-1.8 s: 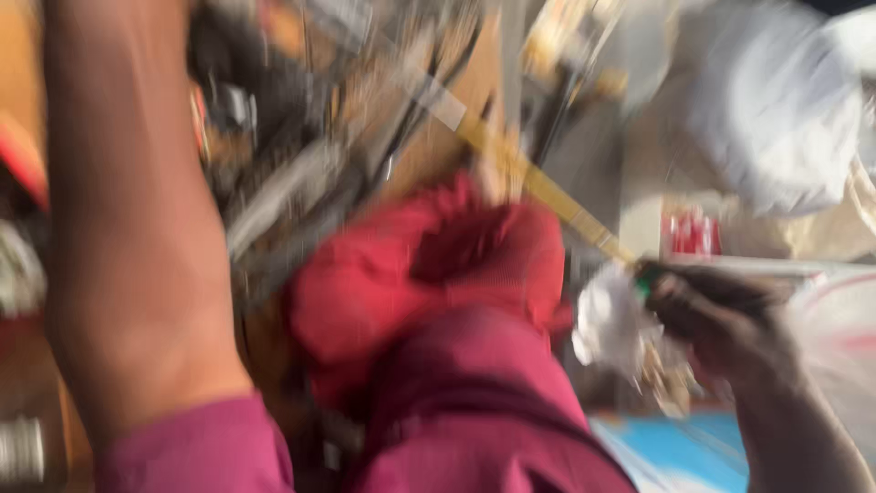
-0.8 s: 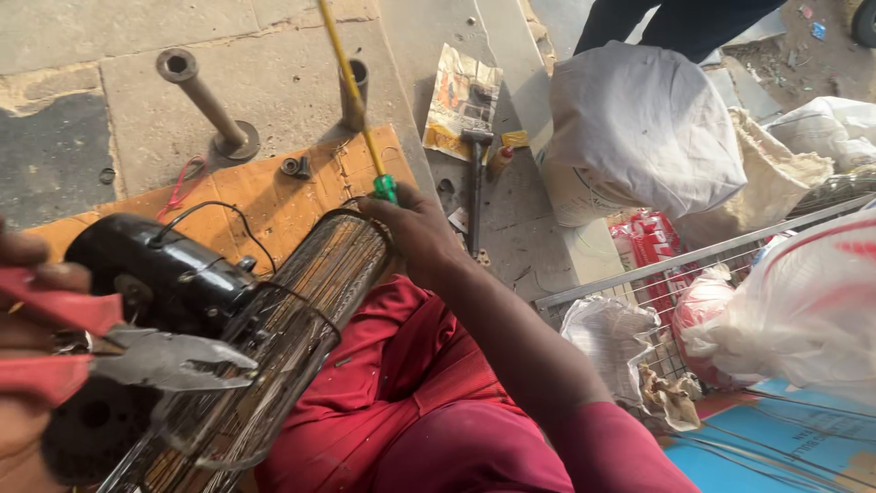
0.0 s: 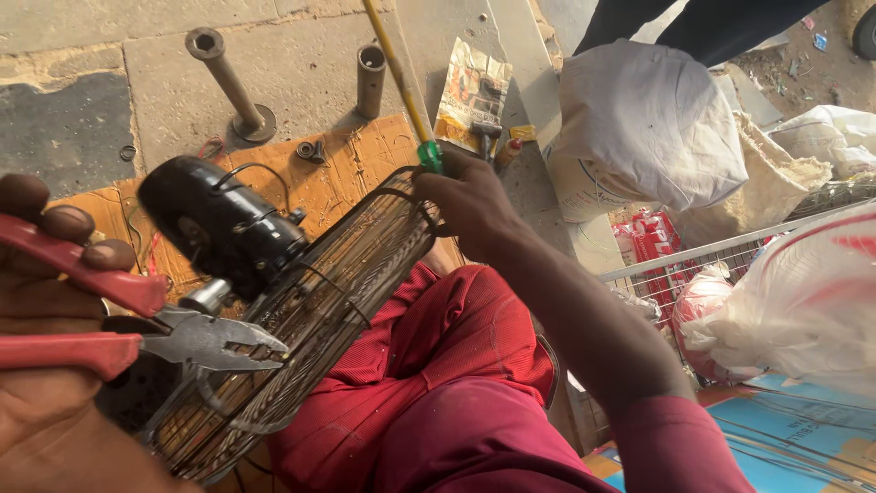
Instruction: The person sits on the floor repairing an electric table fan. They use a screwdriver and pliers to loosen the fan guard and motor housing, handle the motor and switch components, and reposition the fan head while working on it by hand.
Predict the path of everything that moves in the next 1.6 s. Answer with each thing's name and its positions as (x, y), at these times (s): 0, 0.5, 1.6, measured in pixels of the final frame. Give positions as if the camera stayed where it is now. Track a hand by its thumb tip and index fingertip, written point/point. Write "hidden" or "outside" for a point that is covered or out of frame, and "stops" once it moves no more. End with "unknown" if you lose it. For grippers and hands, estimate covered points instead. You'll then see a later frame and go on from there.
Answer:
yellow screwdriver with green handle: (398, 74) (394, 104) (337, 126)
red-handled pliers: (148, 326) (79, 407) hidden
black table fan with wire guard: (281, 285) (260, 289) (245, 330)
left hand: outside/(43, 232) outside unknown
right hand: (417, 185)/(415, 176) (425, 202)/(408, 182) (401, 260)/(394, 242)

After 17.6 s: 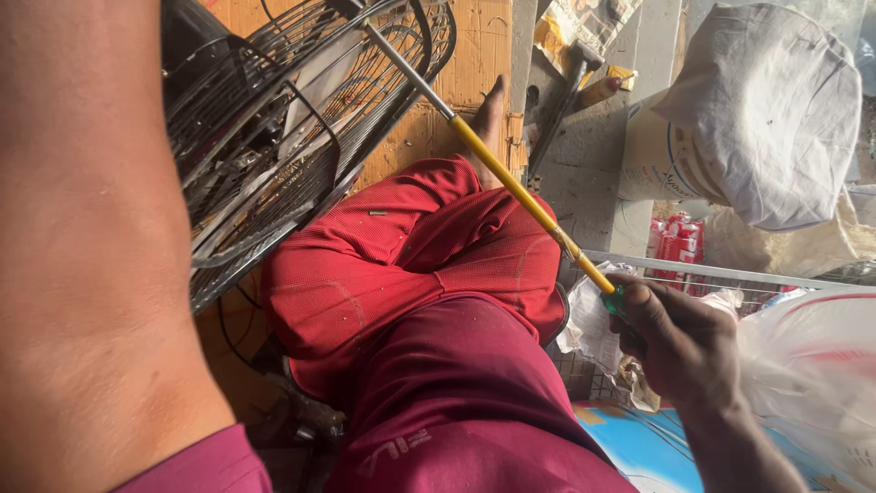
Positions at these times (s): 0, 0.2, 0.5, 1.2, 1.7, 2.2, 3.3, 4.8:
yellow screwdriver with green handle: (504, 175) (491, 164) (660, 87) outside outside outside outside (489, 217)
red-handled pliers: hidden hidden outside (181, 36) (100, 133) outside outside outside
black table fan with wire guard: (267, 116) (267, 116) (267, 116) (264, 176) (290, 88) (256, 163) (289, 163) (270, 149)
right hand: (641, 291)/(623, 293) (637, 269)/(621, 299) (621, 207)/(590, 207) (453, 80)/(432, 82) (521, 80)/(508, 56) (450, 185)/(442, 140) (450, 171)/(429, 99) (580, 308)/(556, 292)

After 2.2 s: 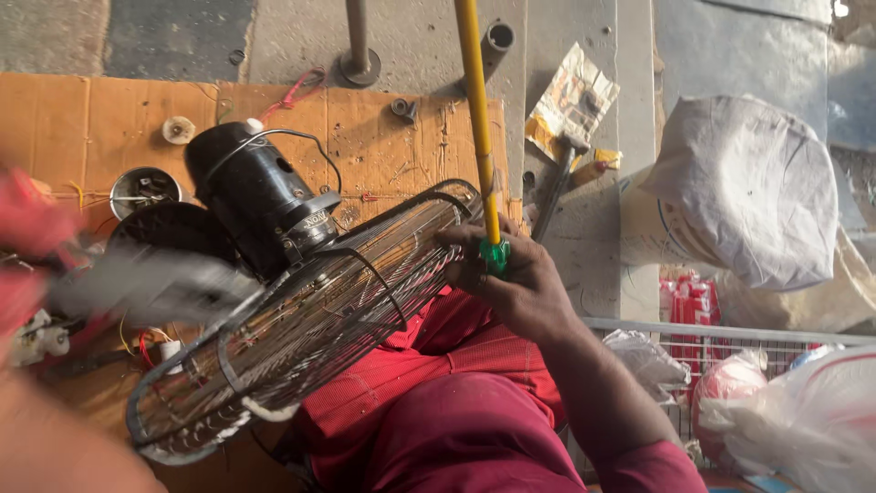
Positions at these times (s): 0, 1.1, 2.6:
yellow screwdriver with green handle: (478, 110) (453, 101) (497, 294)
red-handled pliers: (68, 267) (328, 134) (297, 101)
black table fan with wire guard: (294, 288) (317, 276) (298, 255)
left hand: outside/(18, 160) (294, 68)/(325, 61) (261, 40)/(261, 26)
right hand: (456, 278)/(447, 240) (455, 265)/(434, 208) (594, 382)/(569, 366)

